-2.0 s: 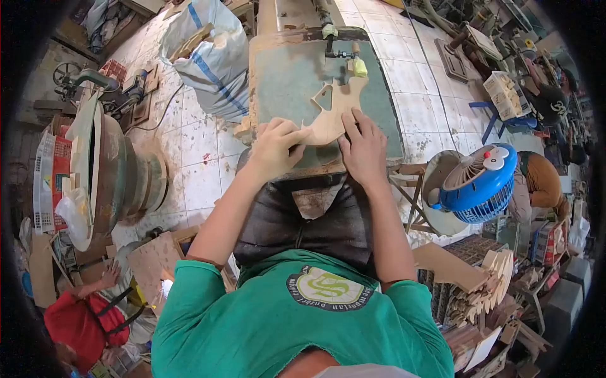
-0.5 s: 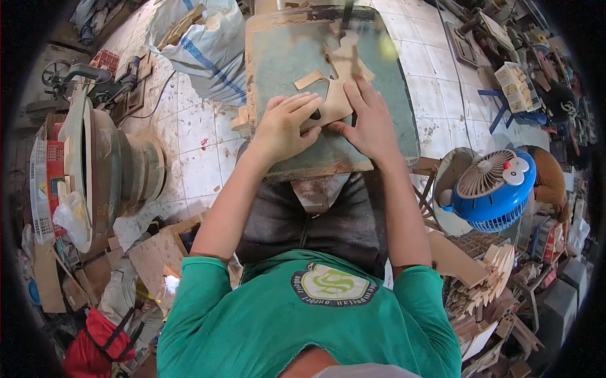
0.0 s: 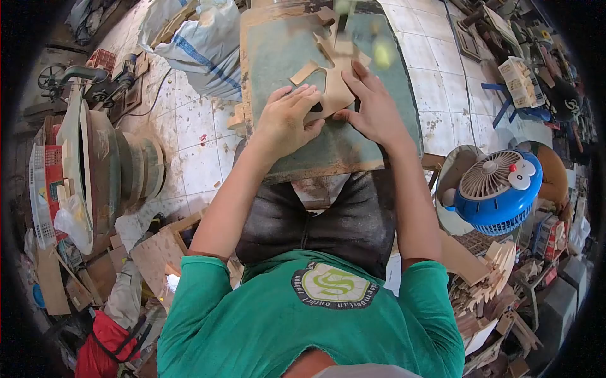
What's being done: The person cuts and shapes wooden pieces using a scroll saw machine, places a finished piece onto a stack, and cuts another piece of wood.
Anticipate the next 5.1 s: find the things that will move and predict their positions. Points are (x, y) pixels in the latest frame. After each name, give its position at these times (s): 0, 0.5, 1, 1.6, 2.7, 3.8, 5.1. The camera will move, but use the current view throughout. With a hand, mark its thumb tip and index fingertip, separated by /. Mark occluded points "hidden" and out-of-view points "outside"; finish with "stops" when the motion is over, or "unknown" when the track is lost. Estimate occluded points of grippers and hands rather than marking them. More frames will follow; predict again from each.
left hand: (317, 120)/(317, 94) (322, 118)/(321, 94) (311, 137)/(322, 94) (327, 142)/(327, 94) (350, 130)/(338, 92) (320, 126)/(326, 88) (317, 115)/(322, 83)
right hand: (338, 113)/(345, 71) (344, 109)/(345, 67) (336, 114)/(343, 75) (347, 115)/(344, 70) (358, 114)/(344, 67) (348, 105)/(346, 70) (345, 100)/(345, 68)

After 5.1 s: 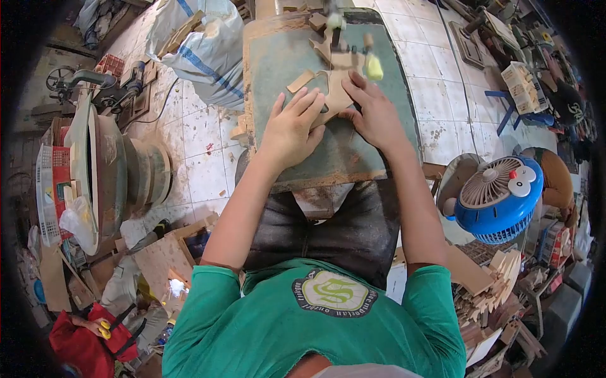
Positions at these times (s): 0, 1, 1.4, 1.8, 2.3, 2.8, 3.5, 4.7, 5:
left hand: (317, 126)/(321, 95) (316, 122)/(321, 91) (316, 120)/(321, 89) (315, 118)/(321, 88) (316, 116)/(322, 84) (316, 113)/(322, 82) (309, 107)/(322, 80) (308, 92)/(324, 75) (306, 87)/(323, 71)

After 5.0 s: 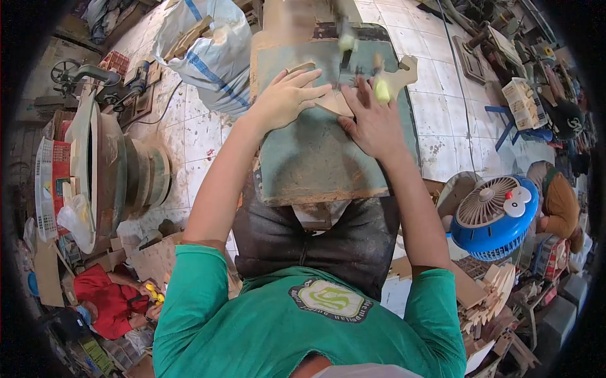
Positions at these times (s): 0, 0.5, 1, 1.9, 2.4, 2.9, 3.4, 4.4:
left hand: (312, 102)/(329, 87) (313, 97)/(329, 83) (314, 100)/(323, 76) (347, 115)/(310, 78) (347, 113)/(311, 77) (348, 110)/(313, 73) unknown

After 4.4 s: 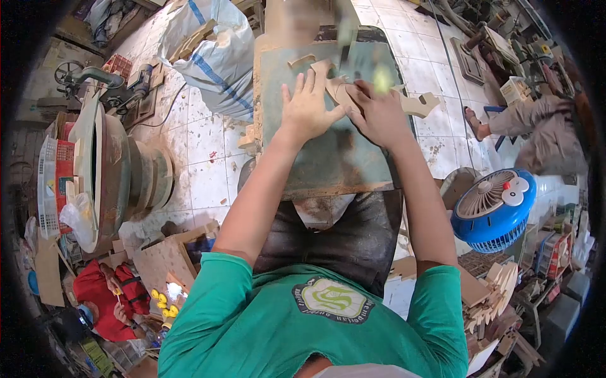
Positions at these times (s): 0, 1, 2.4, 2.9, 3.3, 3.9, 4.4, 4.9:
large irregular wooden board: (345, 96) (351, 104) (346, 125) (341, 124) (338, 133) (333, 127) (329, 124) (329, 122)
left hand: (348, 108)/(320, 68) (345, 113)/(328, 69) (339, 123)/(341, 80) (361, 199)/(332, 143) (370, 216)/(346, 153) (331, 172)/(321, 132) (320, 165)/(318, 129) (318, 163)/(317, 129)
right hand: (347, 109)/(351, 89) (356, 124)/(354, 94) (344, 123)/(349, 98) (340, 120)/(348, 99) (346, 117)/(350, 101) (351, 121)/(353, 101) (347, 134)/(348, 105) (346, 131)/(349, 104)

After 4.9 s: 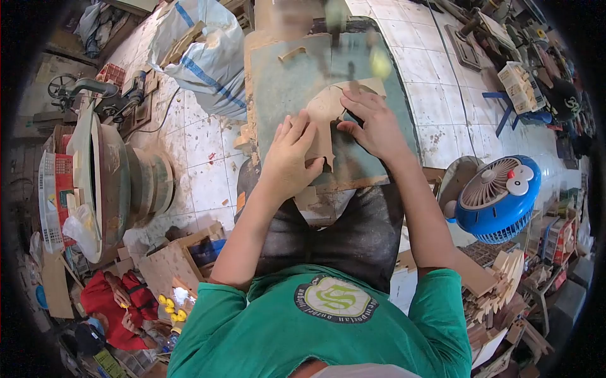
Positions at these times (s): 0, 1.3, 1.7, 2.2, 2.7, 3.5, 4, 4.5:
large irregular wooden board: (324, 117) (322, 112) (321, 110) (322, 107) (322, 103) (322, 97) stops
left hand: (316, 159)/(312, 125) (314, 153)/(312, 116) (314, 150)/(313, 115) (314, 148)/(313, 112) (315, 144)/(313, 107) (316, 139)/(313, 105) (316, 136)/(313, 100) (315, 134)/(313, 97)
right hand: (342, 125)/(344, 97) (339, 118)/(343, 93) (339, 116)/(343, 91) (339, 114)/(343, 89) (338, 112)/(341, 85) (339, 107)/(342, 83) (337, 104)/(342, 81) (337, 103)/(340, 81)

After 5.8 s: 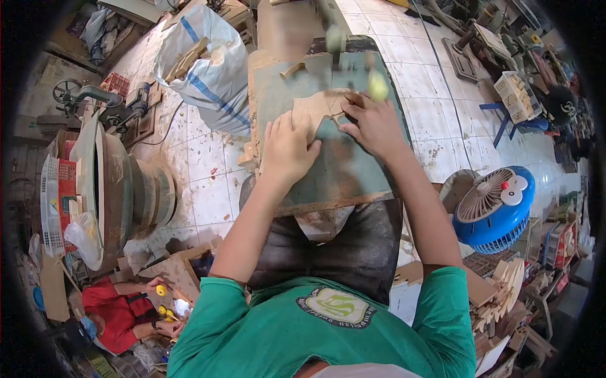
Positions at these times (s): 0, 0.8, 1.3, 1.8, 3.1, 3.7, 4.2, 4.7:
large irregular wooden board: (311, 110) (311, 104) (313, 99) (314, 98) (319, 95) (315, 95) (311, 82) (299, 76)
small shaped wooden cutout: hidden hidden hidden hidden hidden hidden (378, 100) (359, 93)
left hand: (313, 143)/(305, 117) (306, 136)/(308, 106) (299, 122)/(309, 99) unknown
right hand: (343, 127)/(348, 108) (358, 127)/(346, 110) (357, 128)/(345, 113) (353, 130)/(344, 113) (344, 135)/(346, 118) (361, 131)/(350, 113) (396, 106)/(396, 89) (356, 123)/(359, 118)

